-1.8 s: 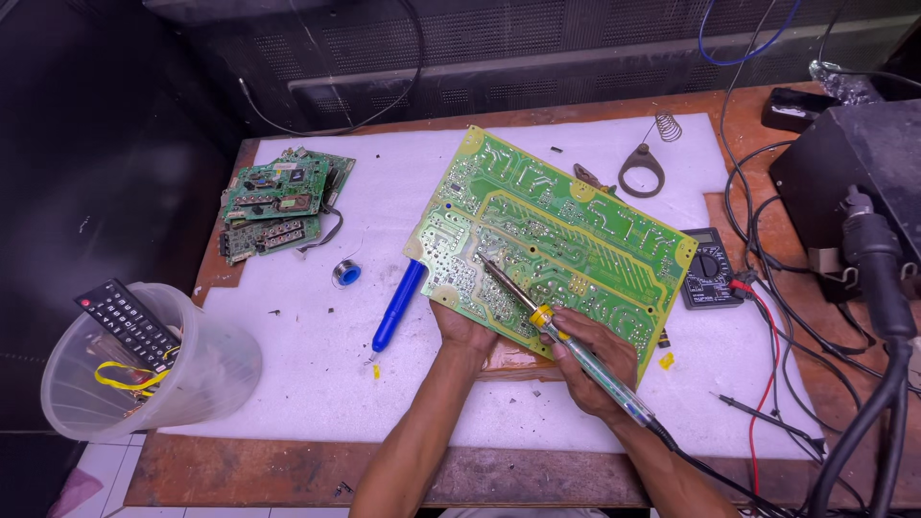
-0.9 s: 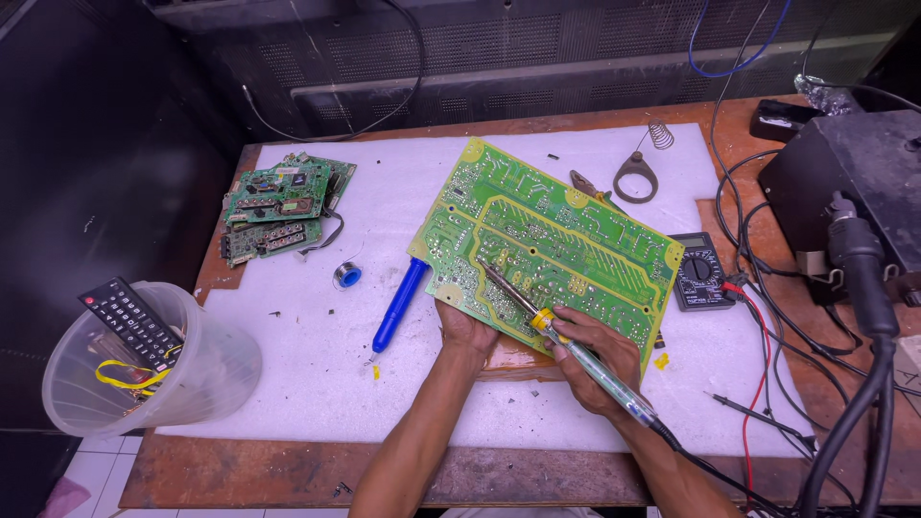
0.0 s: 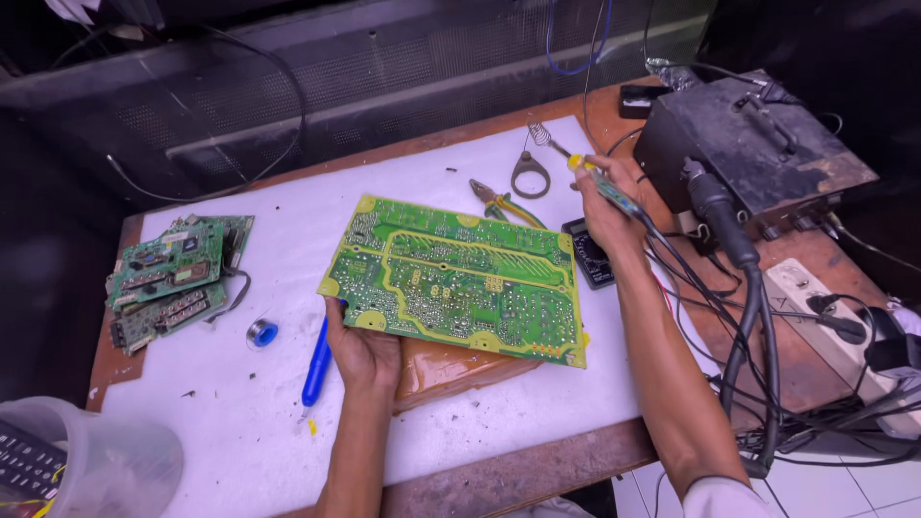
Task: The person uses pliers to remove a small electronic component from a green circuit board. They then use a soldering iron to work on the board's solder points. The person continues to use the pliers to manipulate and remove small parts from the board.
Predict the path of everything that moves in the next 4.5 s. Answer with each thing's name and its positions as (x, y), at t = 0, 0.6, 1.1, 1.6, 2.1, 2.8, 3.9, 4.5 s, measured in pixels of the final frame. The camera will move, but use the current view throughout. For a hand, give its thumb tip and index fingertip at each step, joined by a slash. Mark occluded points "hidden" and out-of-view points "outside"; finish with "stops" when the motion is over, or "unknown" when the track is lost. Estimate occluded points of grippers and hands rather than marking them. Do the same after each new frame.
large green circuit board: (458, 279) (455, 293) (387, 253) (372, 212) stops
green and yellow soldering iron: (594, 176) (558, 167) stops
pliers with green and yellow handles: (499, 203) (499, 203) (499, 203) (499, 203) (499, 203) (510, 218) (452, 319) (429, 328)
small black and yellow transformer: hidden hidden hidden hidden (288, 275) (395, 290) (397, 296) (389, 299)
left hand: (325, 286)/(353, 268) (362, 309)/(367, 298) (297, 304)/(298, 289) (315, 239)/(313, 242) (287, 260)/(287, 255) (393, 283)/(399, 270) (394, 299)/(389, 276) (407, 320)/(380, 278)
right hand: (582, 171)/(586, 159) (524, 179)/(545, 180) (520, 250)/(522, 212) (446, 231)/(457, 186) (363, 364)/(378, 299) (526, 240)/(522, 219) (496, 342)/(488, 349) (457, 357)/(462, 358)

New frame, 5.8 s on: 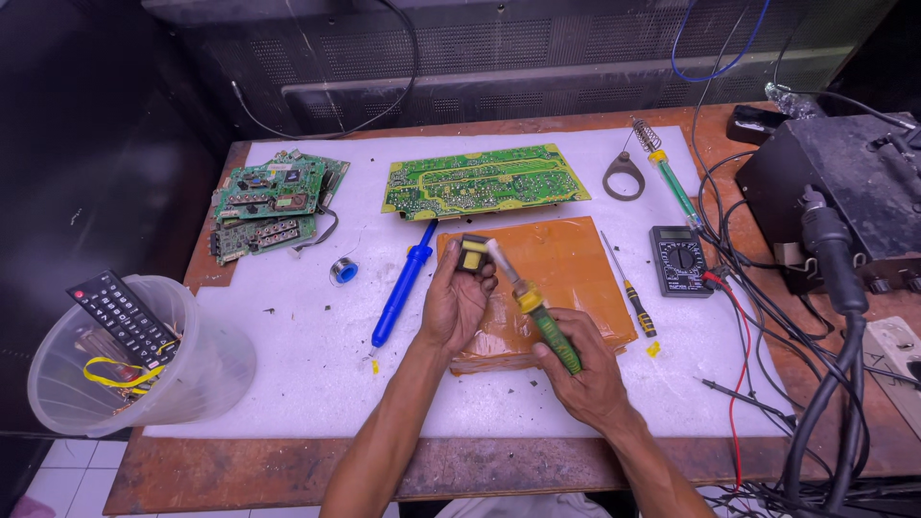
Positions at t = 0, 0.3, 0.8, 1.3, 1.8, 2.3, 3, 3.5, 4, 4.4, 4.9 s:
large green circuit board: (485, 181) (485, 181) (485, 181) (488, 183) (527, 282) (525, 296) stops
pliers with green and yellow handles: (532, 305) (547, 309) (590, 263) (593, 146) (646, 260) (612, 265) (553, 285) (537, 294) (541, 294) (536, 295) (596, 287)
small black and yellow transformer: (472, 256) (469, 256) (406, 211) (386, 194) (391, 308) (463, 253) (489, 230) (466, 242) (465, 243) (466, 248) (457, 241)
left hand: (454, 244)/(471, 243) (449, 242)/(473, 250) (438, 197)/(416, 207) (419, 199)/(395, 196) (429, 305)/(394, 312) (446, 232)/(472, 251) (498, 241)/(485, 208) (447, 218)/(493, 229) (455, 219)/(483, 228) (433, 210)/(490, 237) (406, 209)/(479, 228)
right hand: (538, 347)/(544, 331) (547, 356)/(559, 317) (582, 308)/(600, 269) (580, 179)/(586, 180) (644, 302)/(656, 267) (601, 309)/(624, 270) (557, 322)/(569, 276) (547, 335)/(553, 287) (552, 338)/(554, 301) (549, 338)/(558, 288) (587, 310)/(619, 278)

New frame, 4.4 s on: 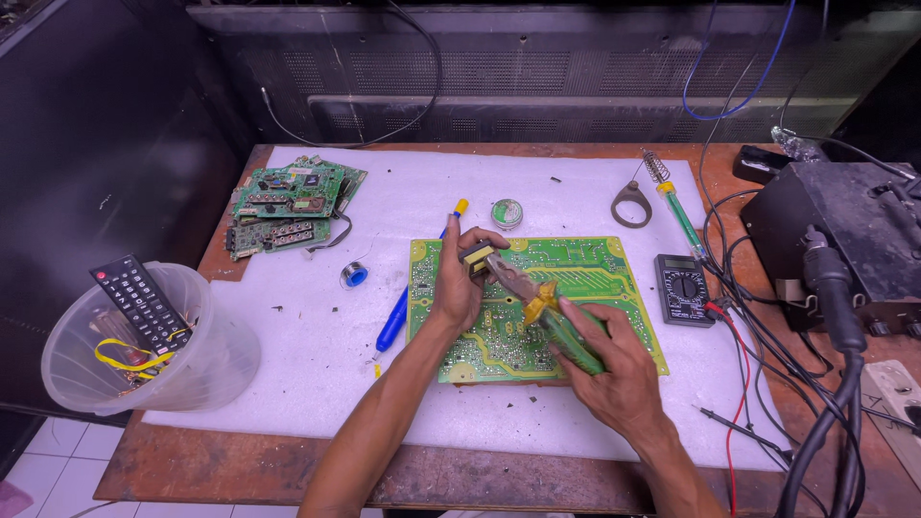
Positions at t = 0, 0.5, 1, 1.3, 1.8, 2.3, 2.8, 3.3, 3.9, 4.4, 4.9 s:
pliers with green and yellow handles: (544, 307) (604, 302) (541, 296) (550, 295) (537, 297) (535, 293) (534, 292) (530, 294) (558, 281) (544, 287) (548, 288)
left hand: (450, 219)/(503, 248) (424, 216)/(493, 240) (432, 225)/(496, 246) (433, 223)/(496, 245) (436, 222)/(504, 244) (441, 221)/(506, 239) (442, 217)/(508, 235) (438, 219)/(503, 237) (431, 220)/(492, 232) (449, 215)/(501, 230) (485, 228)/(495, 221)
right hand: (553, 351)/(566, 301) (592, 326)/(626, 295) (572, 329)/(559, 298) (578, 334)/(569, 294) (576, 337)/(562, 297) (569, 342)/(554, 297) (568, 336)/(549, 295) (565, 341)/(546, 304) (580, 334)/(577, 274) (553, 335)/(560, 282) (565, 334)/(569, 280)

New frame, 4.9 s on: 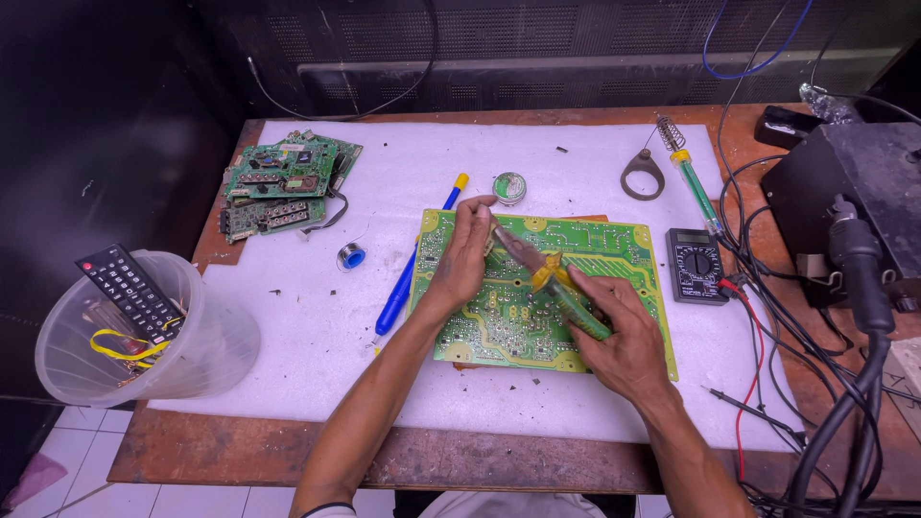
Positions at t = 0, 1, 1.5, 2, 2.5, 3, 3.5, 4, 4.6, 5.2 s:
pliers with green and yellow handles: (548, 275) (536, 279) (530, 282) (533, 288) (532, 284) (558, 265) (573, 312) stops
small black and yellow transformer: (486, 227) (477, 239) (475, 241) (474, 244) (469, 243) (473, 240) (500, 255) (510, 247) (506, 255) (508, 255)
left hand: (482, 210)/(493, 201) (445, 201)/(499, 222) (439, 203)/(496, 222) (442, 206)/(497, 220) (432, 203)/(490, 218) (445, 197)/(488, 206) (469, 216)/(502, 215) (509, 268)/(515, 225) (504, 255)/(519, 241) (509, 252)/(517, 250)
right hand: (568, 322)/(571, 265) (575, 333)/(560, 282) (568, 326)/(551, 284) (572, 336)/(553, 288) (571, 328)/(553, 281) (571, 309)/(579, 260) (493, 273)/(497, 228) (518, 254)/(515, 223) (515, 253)/(515, 238) (521, 252)/(518, 240)

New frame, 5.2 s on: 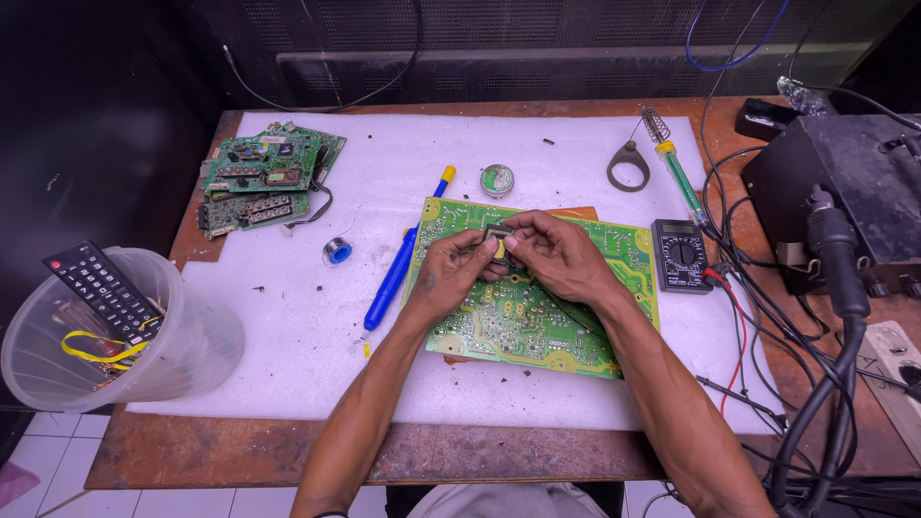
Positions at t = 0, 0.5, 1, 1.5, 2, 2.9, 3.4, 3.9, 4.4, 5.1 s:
pliers with green and yellow handles: (566, 304) (566, 304) (566, 304) (566, 304) (566, 304) (566, 304) (566, 304) (566, 304) (549, 266) (528, 291)
small black and yellow transformer: (498, 245) (491, 237) (489, 227) (486, 240) (485, 234) (425, 213) (479, 250) (482, 252) (483, 257) (469, 262)
left hand: (499, 242)/(507, 240) (479, 227)/(498, 225) (483, 232)/(489, 218) (488, 237)/(491, 216) (472, 222)/(482, 220) (449, 200)/(452, 194) (473, 235)/(493, 225) (493, 262)/(483, 236) (488, 269)/(479, 228) (472, 280)/(470, 258)
right hand: (511, 241)/(507, 230) (524, 239)/(503, 212) (498, 248)/(508, 201) (505, 244)/(511, 209) (510, 256)/(510, 228) (520, 282)/(507, 262) (482, 271)/(492, 239) (499, 266)/(496, 241) (556, 300)/(564, 259) (540, 323)/(542, 288)

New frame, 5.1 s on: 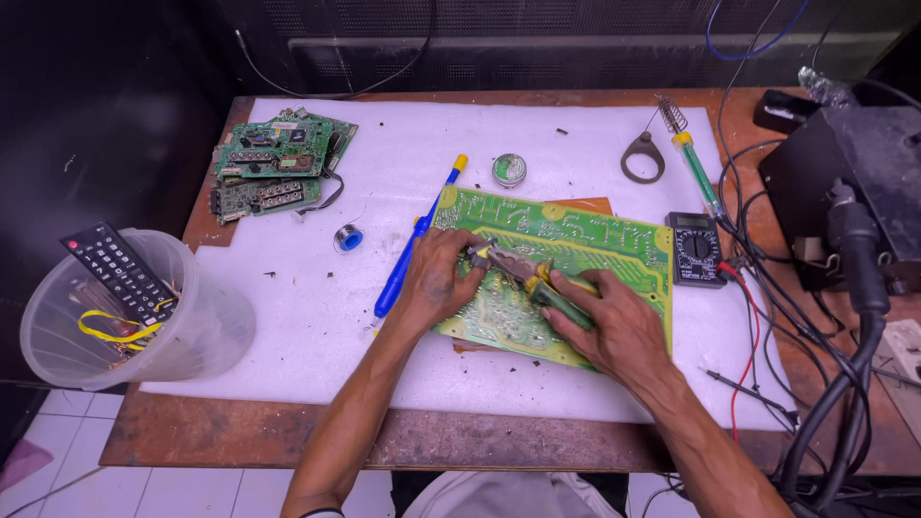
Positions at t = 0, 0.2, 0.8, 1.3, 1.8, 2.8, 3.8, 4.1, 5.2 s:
pliers with green and yellow handles: (540, 281) (554, 267) (557, 267) (556, 267) (566, 262) (579, 263) (573, 253) (580, 262) (591, 261)
small black and yellow transformer: (479, 252) (482, 247) (489, 253) (483, 245) (494, 240) (490, 242) (482, 238) (476, 230) (437, 227)
left hand: (482, 270)/(480, 247) (485, 264)/(479, 243) (493, 269)/(489, 246) (490, 256)/(484, 238) (492, 255)/(495, 228) (496, 263)/(487, 242) (488, 254)/(481, 240) (475, 244)/(480, 226) (424, 225)/(450, 221)
right hand: (551, 313)/(553, 279) (565, 303)/(568, 263) (567, 301)/(574, 265) (566, 306)/(569, 266) (579, 295)/(582, 258) (586, 298)/(597, 260) (581, 284)/(590, 245) (586, 293)/(597, 257) (534, 282)/(516, 270)

